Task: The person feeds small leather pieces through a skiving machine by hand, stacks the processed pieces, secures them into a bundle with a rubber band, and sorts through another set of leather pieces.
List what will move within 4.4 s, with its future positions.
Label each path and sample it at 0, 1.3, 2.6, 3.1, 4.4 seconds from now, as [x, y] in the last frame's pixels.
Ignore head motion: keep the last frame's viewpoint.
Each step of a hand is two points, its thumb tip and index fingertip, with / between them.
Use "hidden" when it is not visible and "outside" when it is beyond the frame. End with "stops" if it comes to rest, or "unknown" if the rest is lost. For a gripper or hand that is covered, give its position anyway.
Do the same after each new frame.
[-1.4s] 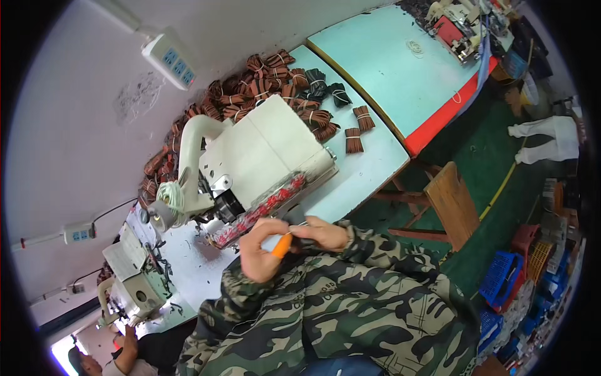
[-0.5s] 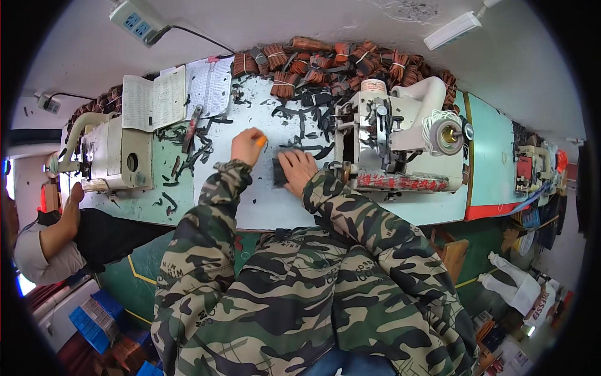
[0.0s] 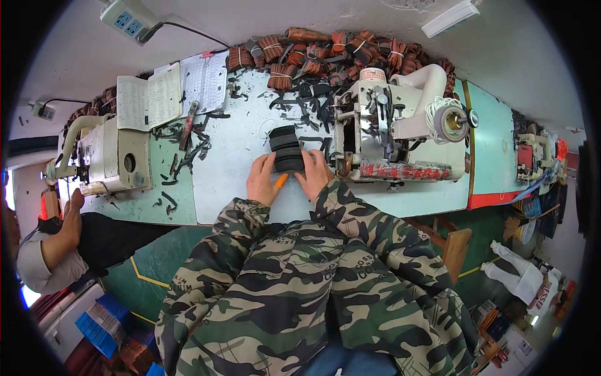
stack of black leather pieces: [285, 143] [279, 131] stops
small stack of black leather pieces: hidden [285, 164] [411, 140] [417, 154] [357, 165]
left hand: [284, 175]/[275, 155] [285, 169]/[279, 168] [406, 149]/[415, 121] [419, 144]/[420, 145] [351, 145]/[350, 156]
right hand: [299, 174]/[304, 150] [287, 184]/[290, 165] [414, 152]/[417, 141] [422, 169]/[427, 159] [374, 163]/[375, 169]

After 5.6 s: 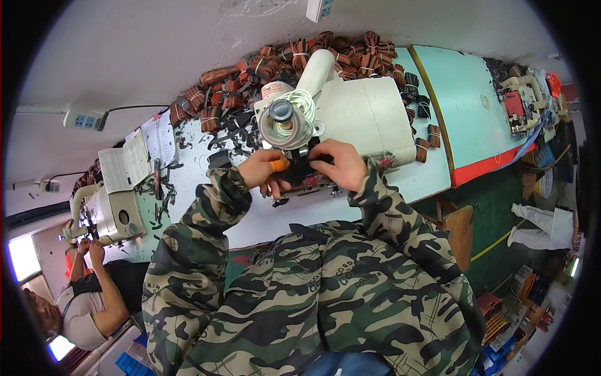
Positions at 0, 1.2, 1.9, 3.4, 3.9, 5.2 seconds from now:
small stack of black leather pieces: [296, 173] [310, 168] [294, 186] [285, 183] [276, 173] [279, 172]
left hand: [284, 160]/[289, 169] [268, 159]/[277, 165] [310, 209]/[296, 186] [272, 171]/[284, 181] [268, 162]/[278, 170] [269, 163]/[278, 167]
right hand: [316, 163]/[312, 154] [325, 162]/[324, 153] [298, 195]/[298, 179] [301, 176]/[305, 181] [318, 164]/[319, 158] [317, 166]/[317, 158]

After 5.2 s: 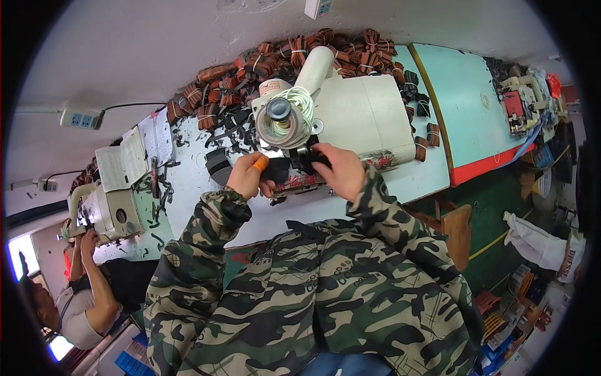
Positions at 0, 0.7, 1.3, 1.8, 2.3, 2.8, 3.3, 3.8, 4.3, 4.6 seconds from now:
small stack of black leather pieces: [278, 170] [312, 164] [299, 171] [317, 170] [351, 121] [362, 116] stops
small stack of black leather pieces: hidden hidden hidden hidden hidden hidden [228, 173] [286, 208] [336, 153] [335, 159]
left hand: [268, 161]/[276, 165] [262, 159]/[270, 160] [277, 161]/[283, 165] [276, 161]/[280, 161] [257, 162]/[265, 163] [228, 183]/[213, 167] [228, 181]/[218, 167] [280, 219]/[277, 205] [339, 161]/[331, 157] [331, 168]/[325, 165]
right hand: [316, 164]/[317, 156] [317, 165]/[318, 155] [311, 171]/[309, 161] [317, 172]/[314, 160] [350, 139]/[356, 123] [363, 125]/[365, 117] [367, 126]/[372, 116] [302, 213]/[295, 193] [340, 169]/[345, 151] [339, 180]/[342, 161]

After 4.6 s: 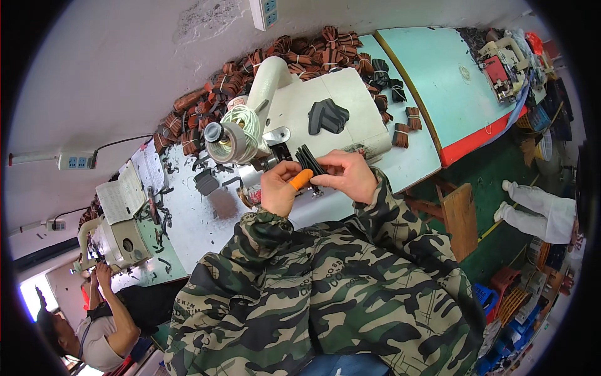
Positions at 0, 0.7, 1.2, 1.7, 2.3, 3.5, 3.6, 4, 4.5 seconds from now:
small stack of black leather pieces: [309, 163] [323, 153] [319, 147] [286, 183] [281, 188] [257, 186] [263, 182] [275, 183] [290, 175]
left hand: [307, 172]/[302, 170] [314, 164]/[317, 151] [324, 152]/[308, 135] [286, 194]/[280, 177] [260, 183]/[281, 177] [244, 174]/[254, 177] [250, 170]/[259, 174] [255, 170]/[264, 175] [249, 172]/[257, 177]
right hand: [316, 183]/[317, 164] [328, 162]/[327, 147] [325, 161]/[327, 146] [292, 189]/[293, 167] [286, 185]/[285, 178] [294, 168]/[291, 163] [294, 173]/[290, 166] [290, 171]/[288, 164] [298, 170]/[294, 164]

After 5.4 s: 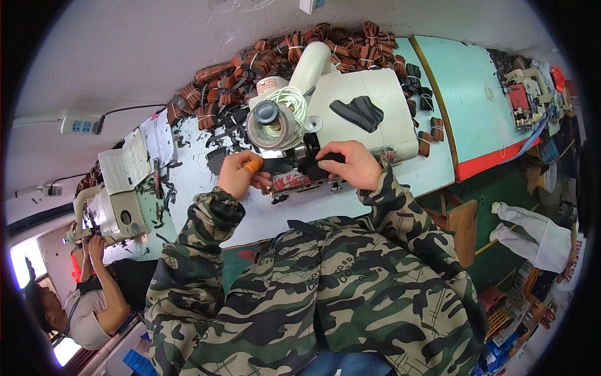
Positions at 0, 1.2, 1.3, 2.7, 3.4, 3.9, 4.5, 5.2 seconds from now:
small stack of black leather pieces: [315, 169] [299, 182] [299, 182] [303, 179] [294, 181] [296, 181] [281, 177] [280, 172]
left hand: [260, 161]/[266, 164] [302, 193]/[296, 176] [301, 192]/[295, 175] [288, 173]/[301, 172] [289, 191]/[284, 178] [291, 186]/[300, 180] [266, 165]/[277, 174] [266, 160]/[274, 160]
right hand: [323, 165]/[320, 160] [298, 191]/[300, 174] [297, 191]/[298, 173] [307, 177]/[303, 170] [300, 181]/[304, 161] [306, 177]/[303, 170] [298, 172]/[302, 179] [313, 160]/[311, 151]

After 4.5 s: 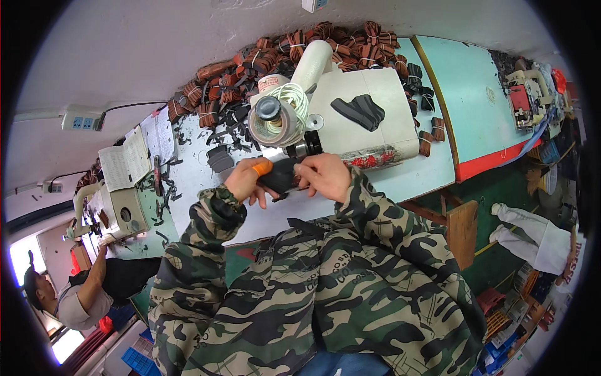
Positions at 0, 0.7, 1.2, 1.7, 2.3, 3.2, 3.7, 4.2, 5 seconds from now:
small stack of black leather pieces: [280, 176] [279, 171] [283, 167] [297, 161] [313, 158] [306, 167] [332, 156] [308, 159] [341, 126]
left hand: [265, 164]/[276, 173] [265, 158]/[273, 159] [267, 156]/[274, 157] [269, 154]/[279, 157] [265, 159]/[277, 163] [280, 158]/[288, 160] [265, 166]/[273, 171] [276, 164]/[279, 174] [340, 144]/[327, 113]
right hand: [297, 171]/[300, 178] [312, 159]/[310, 150] [321, 163]/[318, 151] [313, 163]/[313, 152] [324, 163]/[321, 146] [321, 169]/[316, 153] [338, 162]/[335, 152] [323, 163]/[318, 149] [347, 146]/[352, 131]

